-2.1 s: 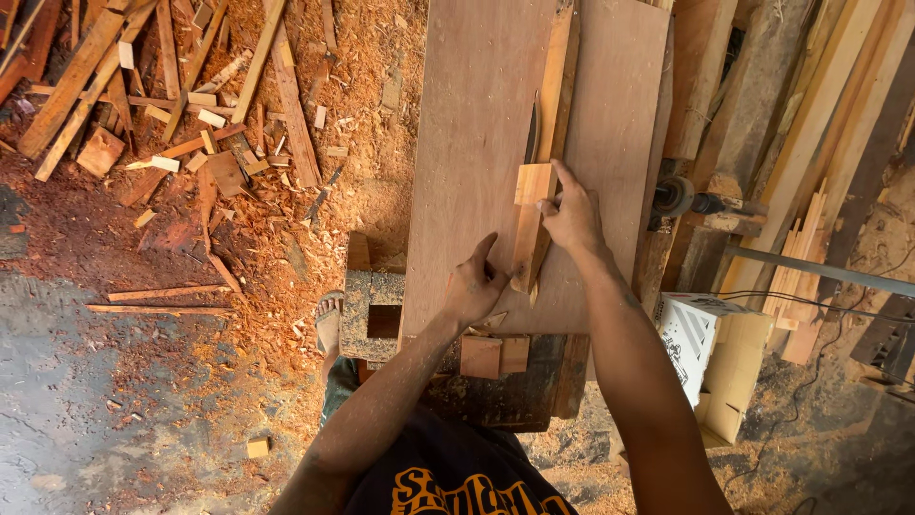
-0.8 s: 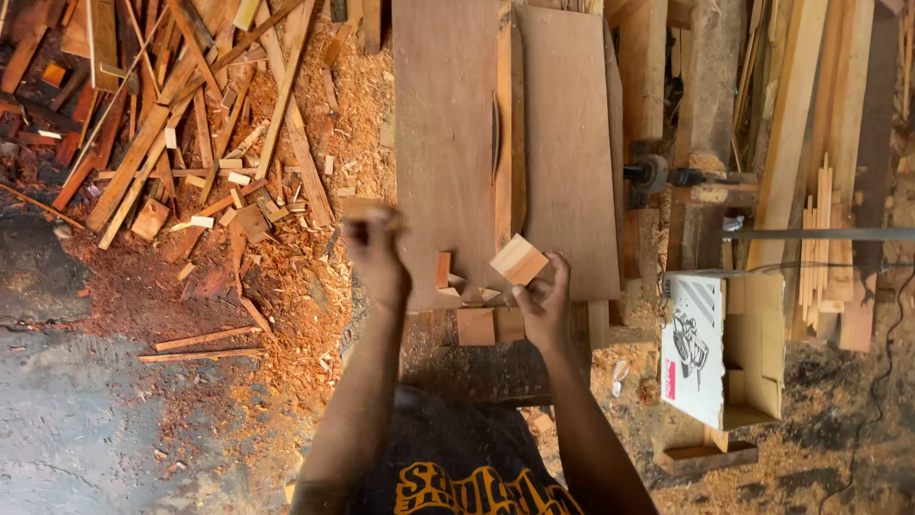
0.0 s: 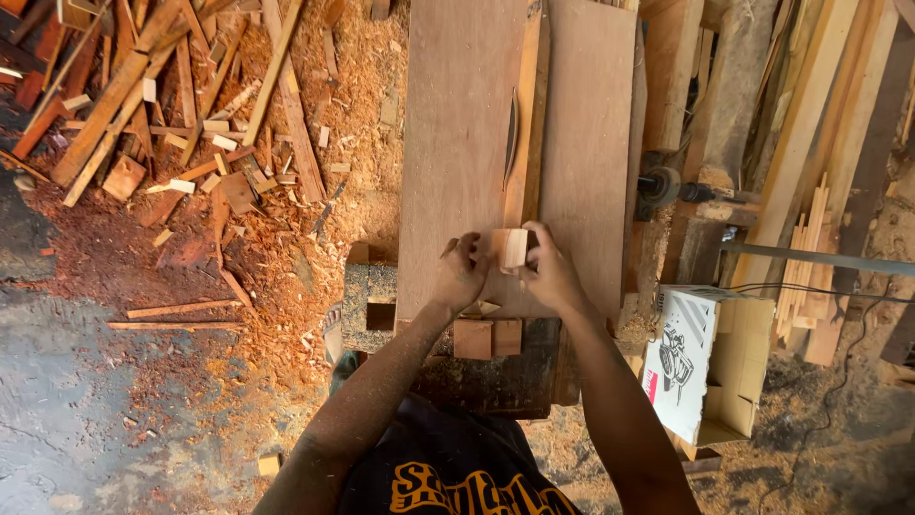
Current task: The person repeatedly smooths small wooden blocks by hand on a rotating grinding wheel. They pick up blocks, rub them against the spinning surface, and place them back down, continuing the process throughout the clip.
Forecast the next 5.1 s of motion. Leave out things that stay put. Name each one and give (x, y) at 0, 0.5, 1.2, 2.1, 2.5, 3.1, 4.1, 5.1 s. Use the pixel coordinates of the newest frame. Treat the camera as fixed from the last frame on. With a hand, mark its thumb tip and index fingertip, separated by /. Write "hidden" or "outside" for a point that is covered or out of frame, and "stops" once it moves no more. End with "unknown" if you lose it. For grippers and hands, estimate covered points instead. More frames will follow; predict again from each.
pale striped wooden block: (510, 248) (509, 208) (518, 156) (501, 278) (511, 300) (510, 293) (508, 225) (524, 198)
left hand: (491, 257)/(485, 241) (500, 269)/(485, 220) (492, 256)/(479, 220) (492, 280)/(485, 269) (505, 304)/(482, 290) (499, 291)/(505, 290) (508, 275)/(498, 251) (476, 298)/(472, 278)
right hand: (515, 269)/(524, 226) (517, 229)/(528, 185) (530, 174)/(542, 131) (509, 304)/(524, 260) (507, 324)/(535, 287) (507, 311)/(543, 286) (517, 243)/(529, 204) (531, 204)/(540, 166)

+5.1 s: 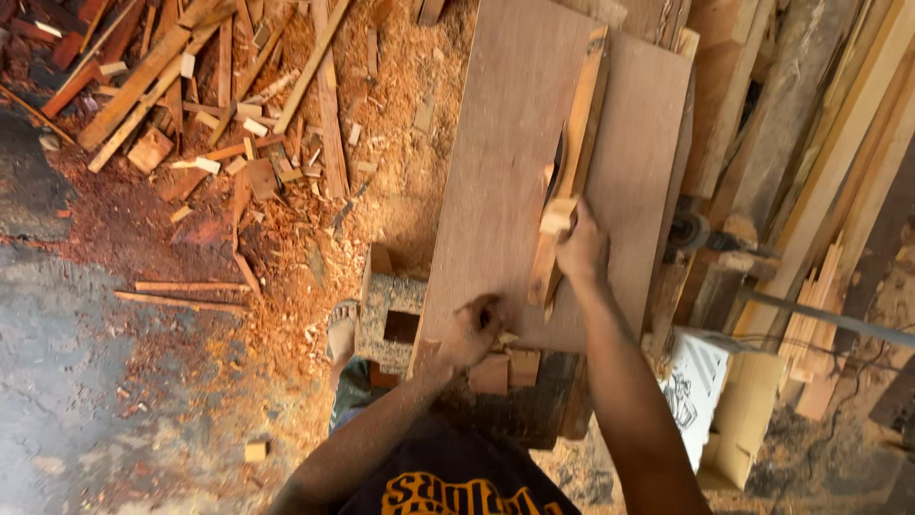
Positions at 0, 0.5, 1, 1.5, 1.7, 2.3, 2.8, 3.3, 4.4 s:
pale striped wooden block: (558, 216) (548, 320) (488, 148) (462, 227) (484, 301) (521, 301) (534, 242) (536, 203) (516, 270)
left hand: (499, 310)/(496, 290) (525, 222)/(517, 230) (480, 150)/(480, 153) (463, 205)/(464, 208) (494, 275)/(495, 274) (504, 295)/(508, 297) (519, 288)/(514, 253) (532, 261)/(520, 219) (496, 259)/(500, 252)
right hand: (564, 223)/(578, 185) (550, 342)/(571, 309) (551, 309)/(568, 276) (561, 322)/(563, 307) (525, 307)/(523, 285) (533, 325)/(549, 276) (541, 260)/(556, 221) (535, 225)/(562, 182) (540, 308)/(561, 267)

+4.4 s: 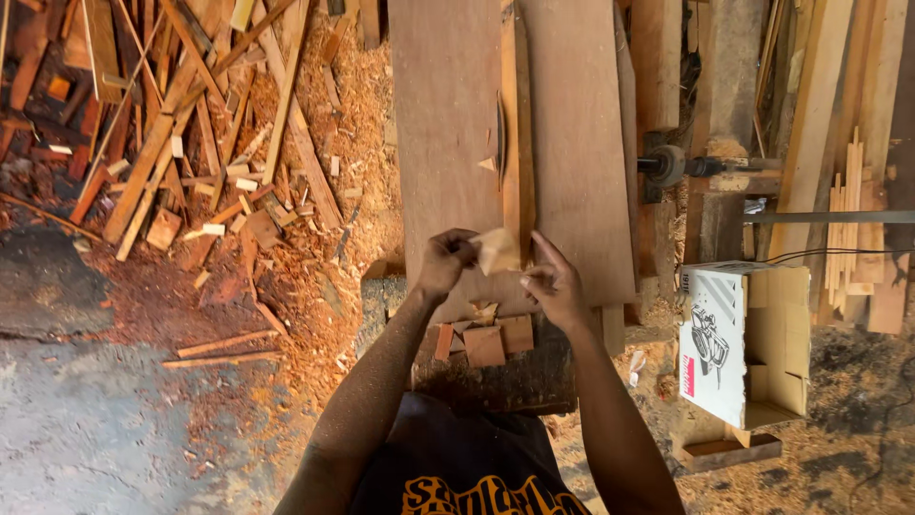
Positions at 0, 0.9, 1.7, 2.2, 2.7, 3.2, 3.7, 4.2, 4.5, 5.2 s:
pale striped wooden block: (497, 250) (441, 283) (783, 369) hidden hidden hidden hidden hidden hidden hidden
reddish wooden block: (483, 346) (483, 346) (483, 346) (488, 328) (503, 297) (513, 248) (511, 201) (514, 173) (518, 163) (516, 305)
narrow reddish wood offcut: (443, 342) (443, 342) (473, 334) hidden hidden hidden hidden hidden hidden hidden
left hand: (475, 244)/(479, 238) (432, 265)/(439, 264) (481, 355)/(478, 325) (473, 327)/(487, 329) (488, 301)/(498, 294) (509, 305)/(490, 262) (510, 262)/(482, 218) (472, 292)/(460, 263) (469, 309)/(457, 282) (509, 320)/(495, 307)
right hand: (525, 280)/(537, 236) (522, 313)/(526, 295) (705, 381)/(704, 379) (512, 340)/(513, 311) (516, 326)/(517, 274) (515, 271)/(520, 221) (511, 220)/(517, 173) (521, 189)/(523, 142) (526, 183)/(528, 135) (516, 340)/(535, 294)

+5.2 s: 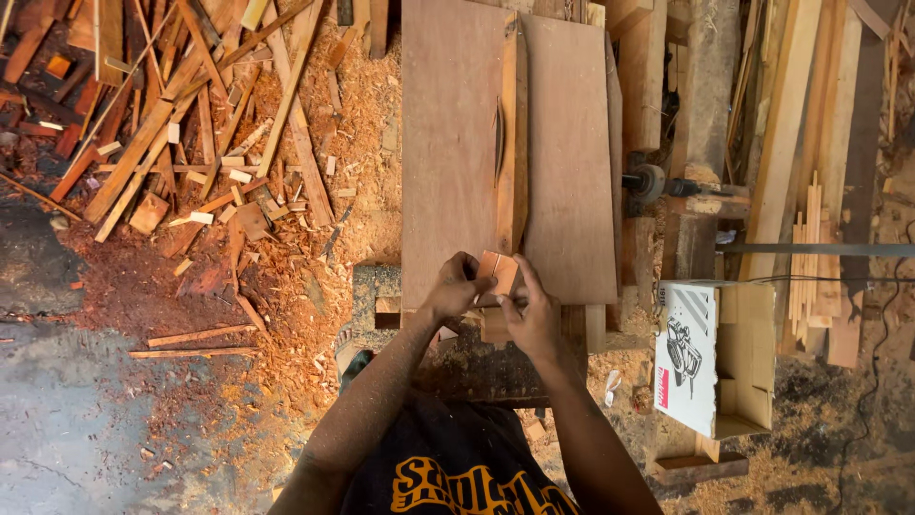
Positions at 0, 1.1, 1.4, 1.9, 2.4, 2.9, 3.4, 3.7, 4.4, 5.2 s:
reddish wooden block: (497, 273) (492, 262) (500, 217) (501, 180) (504, 160) (507, 148) (501, 262) (520, 274) (493, 259) (498, 205)
left hand: (491, 282)/(478, 271) (493, 244)/(496, 237) (494, 251)/(490, 238) (501, 231)/(477, 190) (476, 249)/(449, 218) (459, 259)/(433, 228) (490, 270)/(485, 264) (499, 280)/(491, 272) (481, 255)/(483, 241) (508, 261)/(490, 217)
right hand: (498, 298)/(518, 254) (501, 276)/(493, 227) (505, 232)/(509, 189) (513, 197)/(515, 155) (514, 174)/(519, 135) (518, 156)/(523, 120) (510, 285)/(519, 242) (515, 295)/(539, 255) (505, 277)/(508, 231) (506, 218)/(517, 182)

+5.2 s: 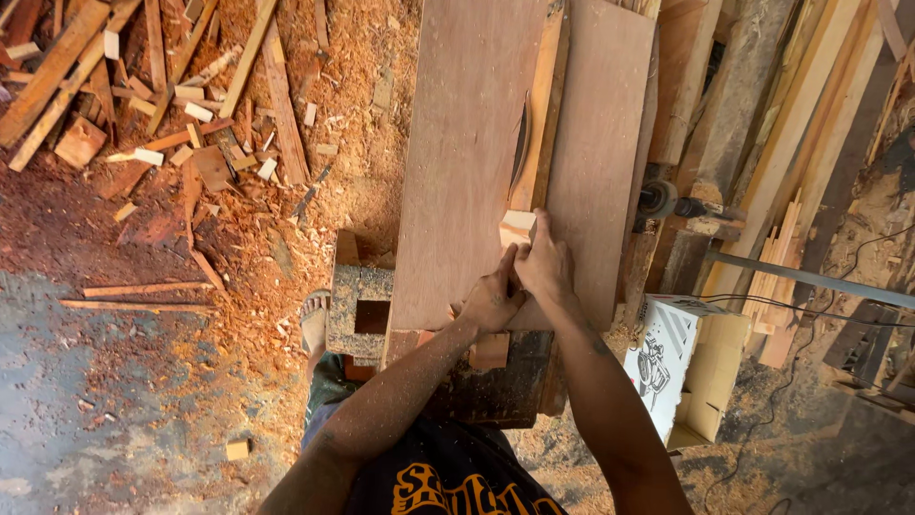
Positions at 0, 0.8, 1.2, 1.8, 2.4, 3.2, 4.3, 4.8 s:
reddish wooden block: (518, 229) (529, 174) (539, 182) (516, 310) (509, 319) (510, 268) (521, 177) (523, 218)
left hand: (521, 294)/(508, 243) (524, 311)/(514, 264) (500, 341)/(491, 302) (498, 313)/(490, 311) (496, 337)/(509, 330) (478, 260)/(478, 248) (497, 314)/(489, 285) (473, 331)/(469, 311)
right hand: (525, 246)/(542, 208) (537, 188)/(555, 151) (538, 192)/(555, 162) (516, 337)/(539, 302) (500, 350)/(539, 326) (515, 288)/(528, 243) (527, 194)/(545, 153) (529, 234)/(544, 196)

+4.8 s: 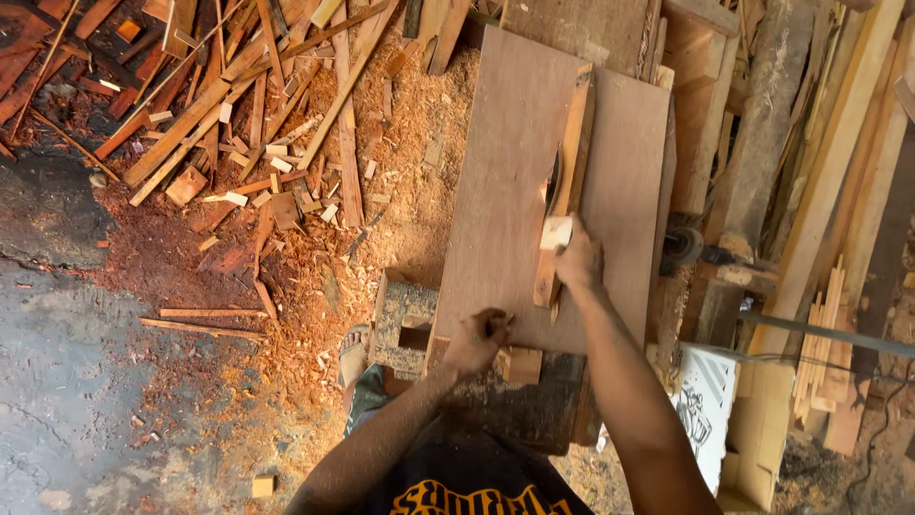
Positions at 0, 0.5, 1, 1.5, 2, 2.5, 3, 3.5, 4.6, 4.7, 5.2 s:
reddish wooden block: (556, 233) (530, 319) (509, 150) (466, 269) (561, 379) hidden hidden hidden hidden hidden hidden
orange-brown wooden block: (522, 365) (522, 365) (522, 365) (522, 365) (522, 365) (522, 365) (522, 370) (539, 373) (522, 314) (523, 307) (538, 280)
left hand: (507, 327)/(504, 312) (513, 304)/(518, 306) (493, 157)/(493, 159) (459, 256)/(459, 257) (494, 358)/(511, 322) (363, 359)/(366, 346) (457, 361)/(458, 345) (511, 364)/(513, 346) (510, 303)/(516, 302) (515, 303)/(520, 301) (529, 345)/(514, 295)
right hand: (561, 248)/(575, 214) (540, 343)/(552, 298) (556, 359)/(565, 339) (561, 351)/(563, 336) (577, 387)/(572, 366) (653, 450)/(646, 439) (518, 373)/(540, 355) (543, 390)/(539, 350) (524, 343)/(544, 300) (530, 333)/(550, 292) (543, 307)/(560, 263)

